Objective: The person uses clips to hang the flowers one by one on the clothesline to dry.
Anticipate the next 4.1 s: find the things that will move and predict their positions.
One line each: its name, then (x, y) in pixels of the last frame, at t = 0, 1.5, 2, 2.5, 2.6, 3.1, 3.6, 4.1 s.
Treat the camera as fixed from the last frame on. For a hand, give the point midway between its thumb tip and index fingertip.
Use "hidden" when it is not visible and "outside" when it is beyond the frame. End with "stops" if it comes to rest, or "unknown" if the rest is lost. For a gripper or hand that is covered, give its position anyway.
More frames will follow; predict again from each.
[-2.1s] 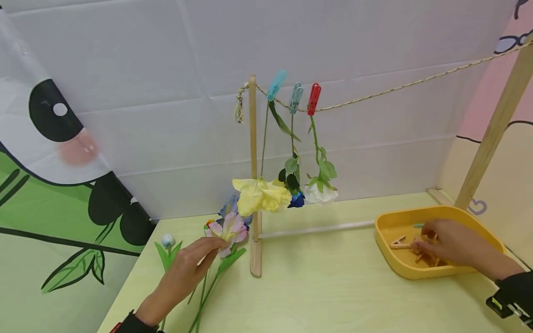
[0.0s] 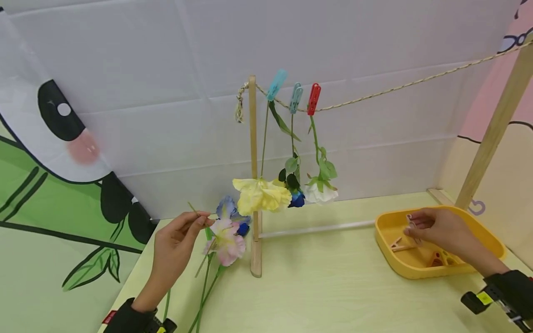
pink iris flower: (225, 240) (313, 254) (344, 236) (358, 215) (359, 211) (357, 195) (356, 188) (357, 185)
beige-pink clothespin: (413, 228) (381, 174) (373, 142) (373, 110) (370, 105) (356, 87) (347, 90) (341, 92)
left hand: (198, 219) (300, 210) (336, 186) (350, 157) (351, 152) (346, 135) (343, 129) (344, 127)
right hand: (399, 225) (374, 171) (366, 137) (368, 104) (367, 97) (352, 74) (341, 79) (334, 81)

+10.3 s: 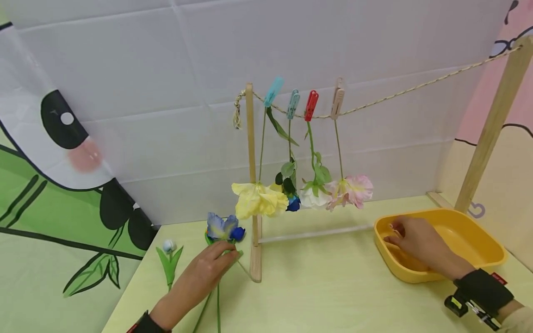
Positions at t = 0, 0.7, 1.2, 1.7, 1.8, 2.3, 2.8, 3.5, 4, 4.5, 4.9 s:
blue-purple iris flower: (222, 228) (226, 230) (250, 267) (301, 279) (311, 277) (356, 260) (365, 243) (376, 221) (380, 217) (379, 215) (374, 213)
peach clothespin: (395, 231) (395, 219) (399, 200) (392, 174) (391, 171) (383, 147) (384, 126) (378, 88) (368, 90) (359, 95) (358, 95)
left hand: (228, 257) (211, 218) (240, 224) (299, 224) (307, 221) (347, 195) (365, 180) (362, 155) (364, 151) (364, 150) (359, 150)
right hand: (379, 235) (379, 219) (387, 194) (382, 170) (382, 165) (375, 139) (376, 116) (372, 74) (362, 77) (353, 82) (353, 83)

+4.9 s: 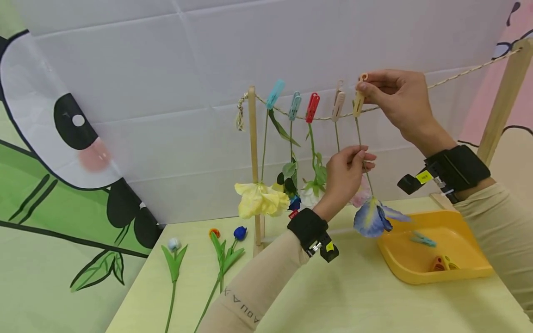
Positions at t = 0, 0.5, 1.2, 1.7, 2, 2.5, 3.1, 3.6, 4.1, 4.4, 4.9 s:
left hand: (360, 151) (346, 183) (293, 251) (243, 273) (223, 275) (212, 279) (216, 286) (218, 290) (221, 290) (224, 290) (231, 285)
right hand: (353, 86) (354, 87) (361, 87) (386, 128) (393, 159) (400, 198) (405, 229) (405, 239) (401, 242) (400, 244) (397, 246)

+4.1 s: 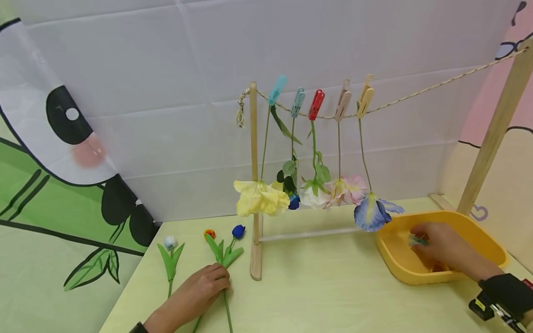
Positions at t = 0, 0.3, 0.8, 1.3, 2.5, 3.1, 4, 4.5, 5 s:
red-yellow tulip: (221, 260) (222, 260) (228, 260) (228, 266) (254, 253) (304, 248) (364, 226) (383, 210) (393, 190)
teal clothespin: (419, 240) (418, 241) (416, 243) (413, 242) (411, 204) (418, 183) (411, 154) (408, 125) (400, 94)
left hand: (221, 287) (223, 288) (231, 282) (236, 279) (262, 243) (306, 236) (365, 204) (385, 184) (392, 165)
right hand: (401, 240) (400, 243) (398, 245) (394, 244) (399, 205) (407, 180) (402, 146) (400, 115) (394, 82)

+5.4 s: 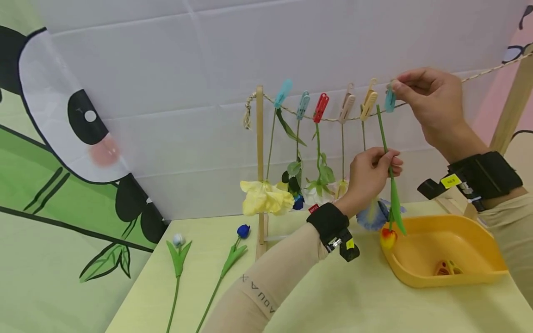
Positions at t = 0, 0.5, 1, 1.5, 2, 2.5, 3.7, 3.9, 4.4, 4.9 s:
teal clothespin: (390, 97) (382, 101) (381, 102) (380, 105) stops
orange clothespin: (442, 268) (442, 268) (442, 268) (442, 268) (442, 268) (442, 268) (442, 268) (442, 268) (443, 270) (427, 268)
left hand: (389, 155) (387, 152) (388, 150) (385, 150) (369, 164) (344, 201) (230, 268) (222, 271) (213, 278) (224, 277)
right hand: (385, 84) (376, 89) (376, 90) (374, 93) (378, 96) (397, 107) (412, 233) (412, 250) (427, 266) (421, 265)

